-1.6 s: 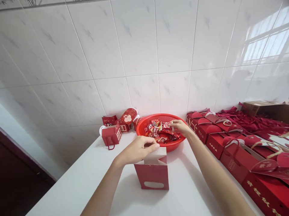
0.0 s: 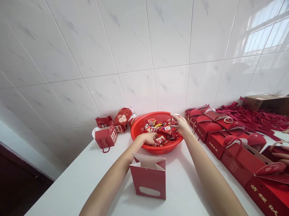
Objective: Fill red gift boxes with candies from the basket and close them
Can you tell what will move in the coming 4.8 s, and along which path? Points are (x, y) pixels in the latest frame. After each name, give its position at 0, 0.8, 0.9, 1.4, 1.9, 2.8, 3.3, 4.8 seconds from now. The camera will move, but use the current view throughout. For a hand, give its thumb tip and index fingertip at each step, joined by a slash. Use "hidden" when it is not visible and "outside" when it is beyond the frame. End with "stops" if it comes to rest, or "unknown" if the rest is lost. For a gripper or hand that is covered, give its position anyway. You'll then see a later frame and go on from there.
handful of red wrapped candies: (174, 121) (172, 122) (172, 122) (172, 121) (171, 122) (167, 124) (170, 122) (169, 122)
left hand: (153, 146)/(158, 136) (157, 149)/(163, 137) (157, 148)/(163, 137) (158, 145)/(156, 144) (164, 128)/(156, 134) (160, 124)/(160, 124) (155, 144)/(154, 139) (155, 144)/(158, 141)
right hand: (170, 114)/(171, 116) (168, 117)/(169, 118) (167, 117)/(169, 118) (170, 117)/(171, 117) (169, 119)/(168, 118) (162, 127)/(163, 123) (165, 125)/(166, 121) (165, 124)/(165, 120)

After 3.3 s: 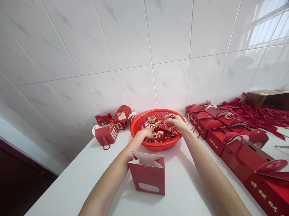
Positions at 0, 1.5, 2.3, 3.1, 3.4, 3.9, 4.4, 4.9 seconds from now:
red paper gift bag with oval window: (148, 174) (148, 174) (148, 174) (148, 174) (148, 174) (150, 175) (152, 164) (156, 164)
handful of red wrapped candies: (169, 119) (169, 119) (168, 120) (169, 119) (169, 115) (169, 116) (165, 125) (156, 134)
left hand: (155, 141)/(154, 136) (155, 141)/(157, 139) (160, 124)/(158, 126) unknown
right hand: (165, 122)/(166, 118) (164, 121)/(165, 117) (162, 122)/(163, 121) (162, 119)/(164, 118) (163, 114)/(164, 113) (156, 120)/(156, 112) (151, 132)/(150, 125) (149, 143)/(143, 135)

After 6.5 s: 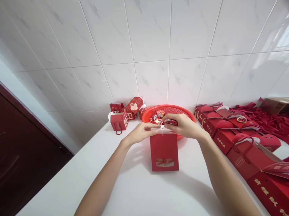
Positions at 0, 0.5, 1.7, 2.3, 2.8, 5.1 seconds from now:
red paper gift bag with oval window: (164, 151) (164, 151) (163, 153) (162, 141) (163, 139) hidden
handful of red wrapped candies: (168, 123) (164, 164) (162, 166) (159, 152) (163, 150) hidden
left hand: (160, 131)/(162, 127) (161, 132)/(162, 129) (160, 130)/(164, 128) (160, 131)/(159, 119) (155, 121)/(150, 117) (153, 128)/(154, 127)
right hand: (166, 124)/(164, 124) (164, 117)/(164, 119) (167, 121)/(165, 124) (167, 124)/(164, 115) (169, 113)/(165, 121) unknown

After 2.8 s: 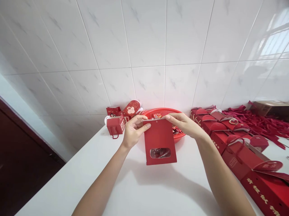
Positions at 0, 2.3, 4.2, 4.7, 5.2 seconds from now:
red paper gift bag with oval window: (160, 142) hidden (257, 125) stops
small red gift box with cord handles and white lining: (115, 125) (115, 125) (162, 161) (169, 160) (174, 161)
left hand: (152, 124)/(148, 120) (150, 131)/(152, 130) (157, 151)/(163, 159) (160, 151)/(166, 158) (167, 160)/(167, 169)

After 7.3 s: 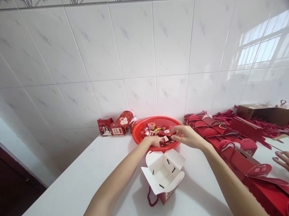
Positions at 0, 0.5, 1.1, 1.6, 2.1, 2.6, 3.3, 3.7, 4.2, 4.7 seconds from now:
bunch of red and white wrapped candies: hidden hidden (159, 132) (160, 130) (163, 129) (169, 126) (172, 126) (171, 126) (168, 129) (168, 129)
right hand: (172, 135)/(171, 135) (162, 130)/(161, 130) (160, 135)/(159, 130) (163, 129)/(162, 131) (160, 130)/(164, 132) (169, 122)/(172, 125) (169, 121)/(171, 123) (167, 123)/(168, 124) (164, 127)/(164, 128) (164, 127)/(164, 127)

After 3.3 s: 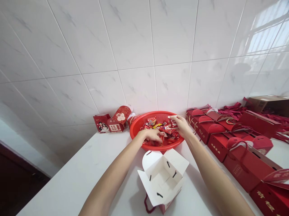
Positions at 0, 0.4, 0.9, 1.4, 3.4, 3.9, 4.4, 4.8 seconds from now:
left hand: (160, 144)/(163, 143) (155, 132)/(160, 127) (155, 128)/(158, 121) (156, 124)/(158, 121) (174, 138)/(175, 133) (166, 127)/(167, 121) (163, 120)/(163, 119) (165, 145)/(172, 144)
right hand: (169, 117)/(171, 119) (167, 119)/(168, 120) (163, 124)/(164, 124) (164, 123)/(164, 124) (171, 116)/(175, 115) (171, 116)/(175, 115) (169, 117)/(172, 117) (168, 117)/(172, 117)

